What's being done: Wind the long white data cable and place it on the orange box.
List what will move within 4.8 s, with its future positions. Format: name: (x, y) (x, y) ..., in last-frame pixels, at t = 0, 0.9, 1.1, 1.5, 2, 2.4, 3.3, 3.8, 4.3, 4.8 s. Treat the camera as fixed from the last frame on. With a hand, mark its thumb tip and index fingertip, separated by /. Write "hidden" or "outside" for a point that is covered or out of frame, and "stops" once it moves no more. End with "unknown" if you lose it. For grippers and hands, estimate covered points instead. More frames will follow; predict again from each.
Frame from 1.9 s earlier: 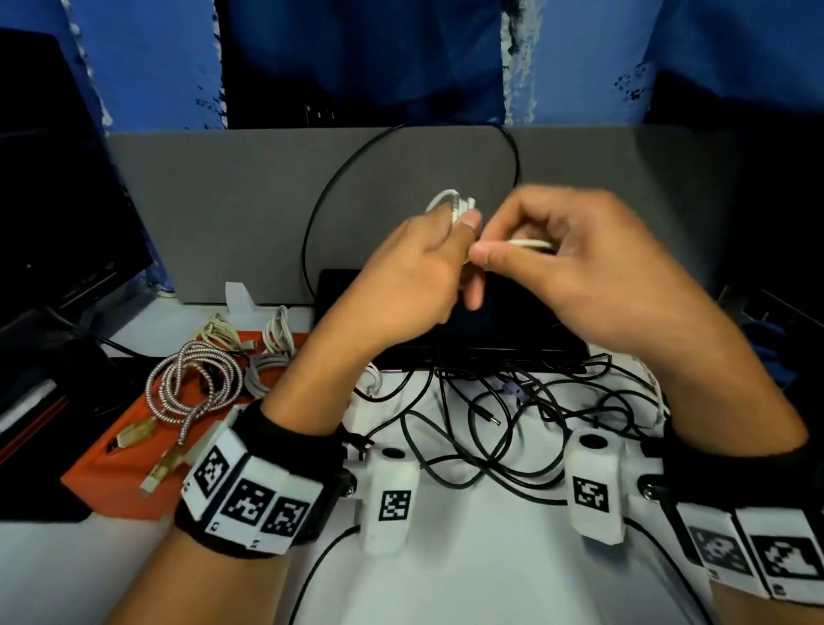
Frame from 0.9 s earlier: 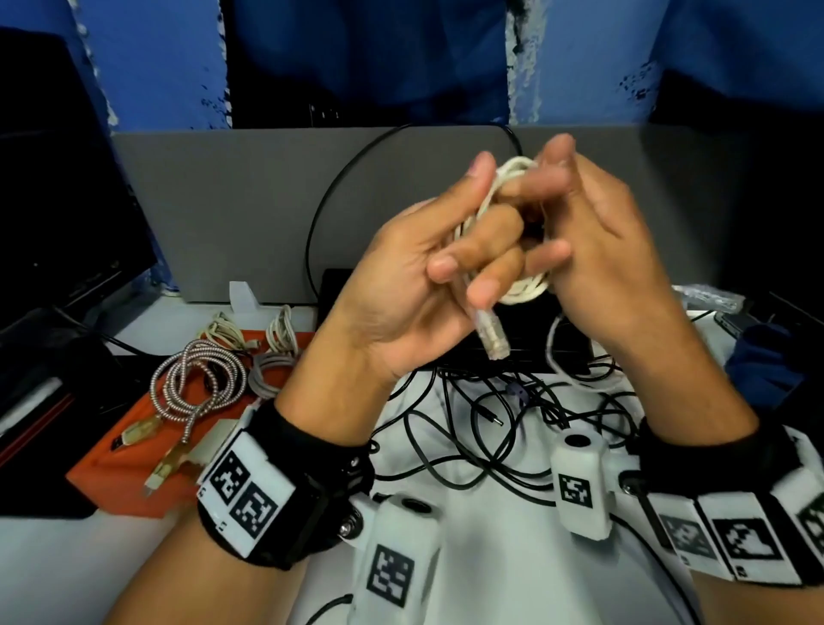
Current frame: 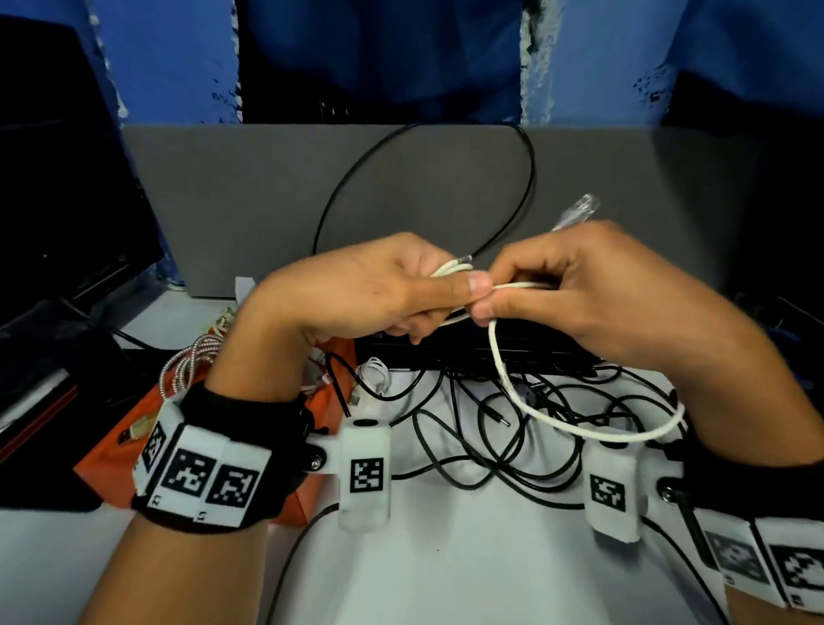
white data cable: (470, 281) (433, 187) (417, 208) (487, 243) (454, 216) (480, 203) (497, 240) (488, 213) (497, 209) (515, 216)
left hand: (489, 276)/(433, 324) (369, 116)/(440, 116) (415, 149)/(442, 163) (499, 246)/(495, 297) (426, 170)/(422, 214) (445, 155)/(472, 187) (478, 189)/(485, 240) (461, 176)/(460, 219) (480, 186)/(470, 230) (434, 189)/(443, 201)
right hand: (466, 308)/(473, 310) (473, 276)/(474, 274) (416, 332)/(420, 334) (490, 322)/(503, 363) (516, 217)/(487, 229) (520, 184)/(463, 202) (512, 197)/(499, 217) (534, 178)/(491, 205) (538, 166)/(516, 214) (553, 178)/(546, 223)

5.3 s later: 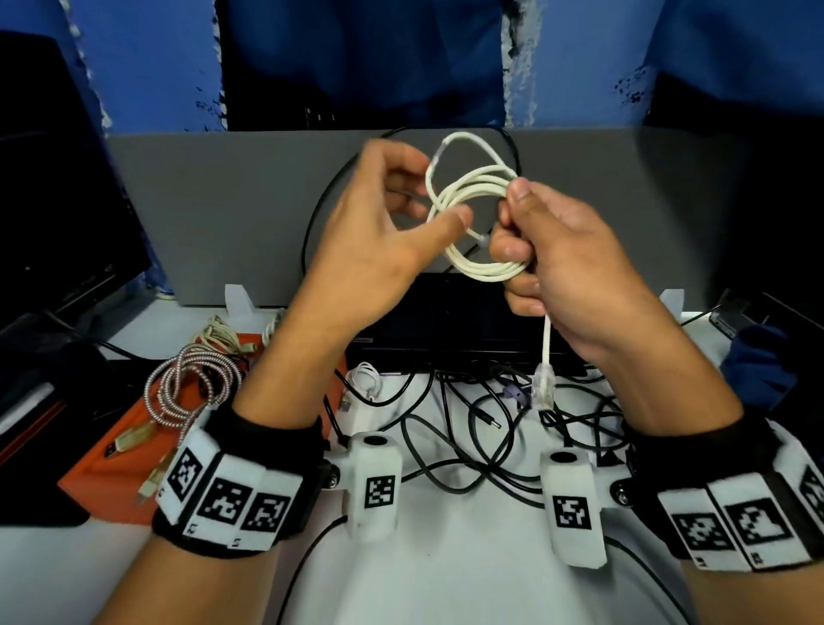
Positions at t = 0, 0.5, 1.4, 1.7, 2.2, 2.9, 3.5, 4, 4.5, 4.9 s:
white data cable: (474, 219) (525, 195) (462, 207) (489, 204) (460, 191) (475, 201) (432, 169) (394, 224) (370, 234) (376, 270)
left hand: (464, 213)/(429, 181) (467, 196)/(479, 224) (430, 182)/(430, 226) (442, 190)/(451, 231) (415, 179)/(423, 222) (446, 193)/(450, 228) (400, 179)/(422, 200) (387, 186)/(398, 179) (360, 153)/(381, 185) (425, 299)/(416, 282)
right hand: (513, 182)/(505, 227) (561, 153)/(548, 194) (501, 247)/(518, 290) (552, 175)/(538, 175) (507, 220)/(498, 246) (452, 221)/(455, 241) (488, 231)/(458, 217) (445, 267)/(424, 269) (427, 276)/(401, 280) (446, 263)/(422, 280)

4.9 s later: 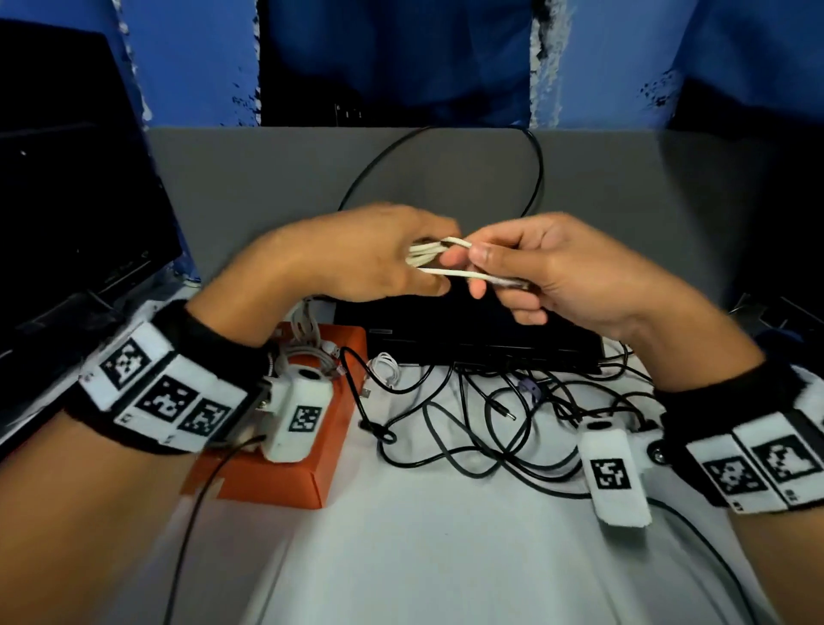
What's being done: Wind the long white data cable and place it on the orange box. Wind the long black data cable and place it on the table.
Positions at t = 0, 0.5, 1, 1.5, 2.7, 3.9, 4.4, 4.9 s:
white data cable: (433, 254) (376, 248) (450, 356) (488, 379) (411, 410) (411, 410) (411, 410) (402, 410)
black braided data cable: (582, 402) (560, 450) (631, 476) (634, 472) (557, 408) (617, 313) (619, 232) (633, 123)
glossy black cable: (487, 438) (475, 467) (550, 501) (546, 501) (530, 482) (543, 461) (554, 463) (549, 465)
left hand: (452, 290)/(445, 274) (390, 281)/(391, 272) (443, 377)/(431, 359) (476, 423)/(447, 399) (418, 328)/(405, 327) (547, 226)/(543, 247) (513, 227)/(515, 250) (432, 405)/(430, 404)
right hand: (475, 256)/(450, 272) (417, 460)/(377, 389) (547, 498)/(499, 482) (520, 463)/(542, 461) (522, 394)/(512, 381) (575, 311)/(588, 319) (633, 241)/(652, 251) (629, 111)/(610, 133)

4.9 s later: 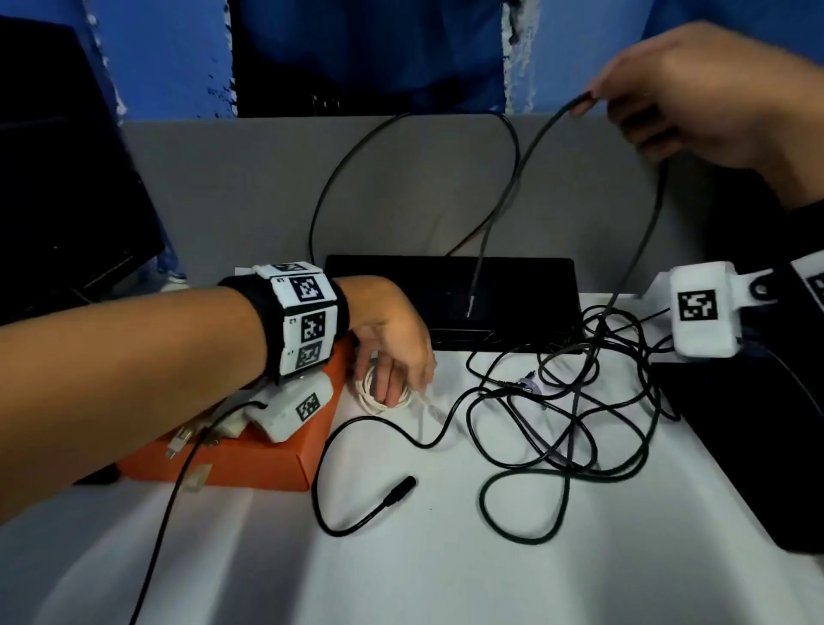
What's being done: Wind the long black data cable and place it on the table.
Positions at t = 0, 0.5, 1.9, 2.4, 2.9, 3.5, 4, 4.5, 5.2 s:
white data cable: (384, 392) (402, 360) stops
black braided data cable: (592, 103) (576, 115) (566, 183) (547, 246) (522, 129) (454, 137) (460, 177) (538, 187) (539, 113)
glossy black cable: (528, 438) (528, 438) (546, 378) (542, 411) stops
left hand: (416, 389)/(415, 388) (469, 202)/(489, 210) (541, 97)/(505, 131) outside (536, 138)/(521, 180) (306, 1)/(332, 46) (443, 19)/(438, 74) (420, 35)/(432, 66) (447, 129)/(464, 160)
right hand: (593, 93)/(576, 114) (531, 94)/(517, 114) (512, 237)/(557, 244) (569, 291)/(581, 300) (528, 99)/(532, 102) (575, 284)/(568, 303) (536, 144)/(527, 161) (633, 167)/(641, 197) (571, 108)/(550, 125)

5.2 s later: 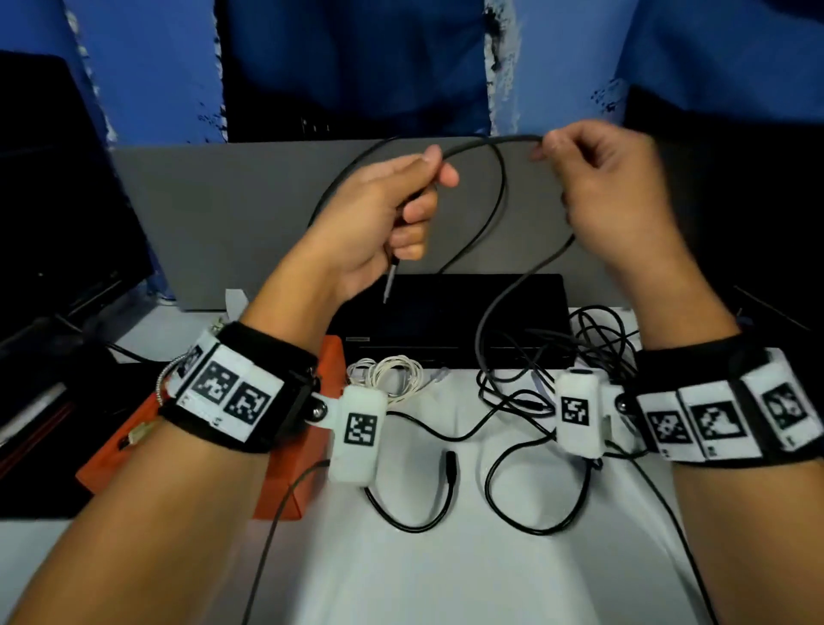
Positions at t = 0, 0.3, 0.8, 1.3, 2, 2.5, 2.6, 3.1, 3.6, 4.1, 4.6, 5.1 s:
black braided data cable: (521, 139) (477, 164) (459, 201) (446, 276) (453, 261) (412, 209) (399, 222) (433, 267) (451, 246) (461, 248) (371, 213) (467, 246)
left hand: (433, 155)/(450, 184) (407, 172)/(424, 198) (398, 191)/(428, 187) (436, 262)/(467, 284) (435, 242)/(462, 273) (376, 175)/(416, 167) (380, 179)/(411, 168) (441, 246)/(475, 276) (431, 195)/(444, 243) (441, 206)/(467, 233) (369, 164)/(378, 137) (455, 223)/(475, 243)
right hand: (553, 134)/(533, 150) (507, 177)/(486, 168) (488, 222)/(469, 229) (452, 247)/(473, 247) (449, 212)/(462, 263) (449, 254)/(426, 256) (429, 292)/(416, 302) (454, 224)/(458, 219) (481, 182)/(467, 247) (476, 186)/(475, 241) (436, 316)/(410, 323) (481, 191)/(462, 219)

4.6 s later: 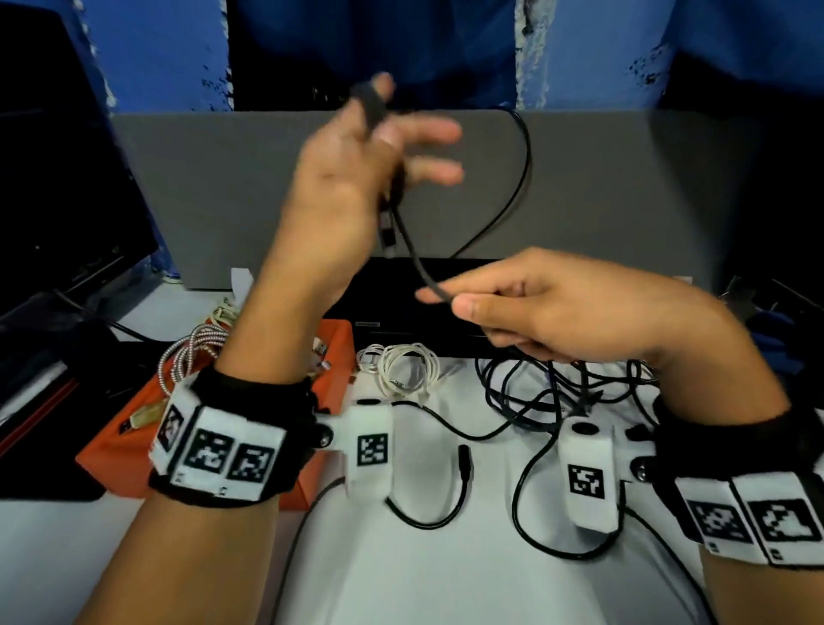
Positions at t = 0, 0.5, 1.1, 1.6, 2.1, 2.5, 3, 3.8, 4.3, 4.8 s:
black braided data cable: (391, 187) (497, 227) (508, 236) (405, 178) (464, 257) (504, 244) (517, 227) (433, 178) (415, 172) (384, 151)
left hand: (390, 131)/(401, 101) (485, 201)/(508, 223) (487, 187)/(549, 227) (391, 146)/(434, 124) (490, 223)/(514, 272) (493, 194)/(522, 223) (515, 191)/(549, 237) (466, 179)/(466, 208) (427, 162)/(418, 202) (338, 112)/(353, 153)
right hand: (460, 303)/(430, 310) (516, 164)/(491, 197) (512, 155)/(515, 221) (450, 298)/(420, 271) (484, 208)/(490, 208) (500, 155)/(501, 231) (542, 132)/(547, 242) (469, 298)/(472, 310) (508, 293)/(530, 283) (584, 254)/(597, 280)

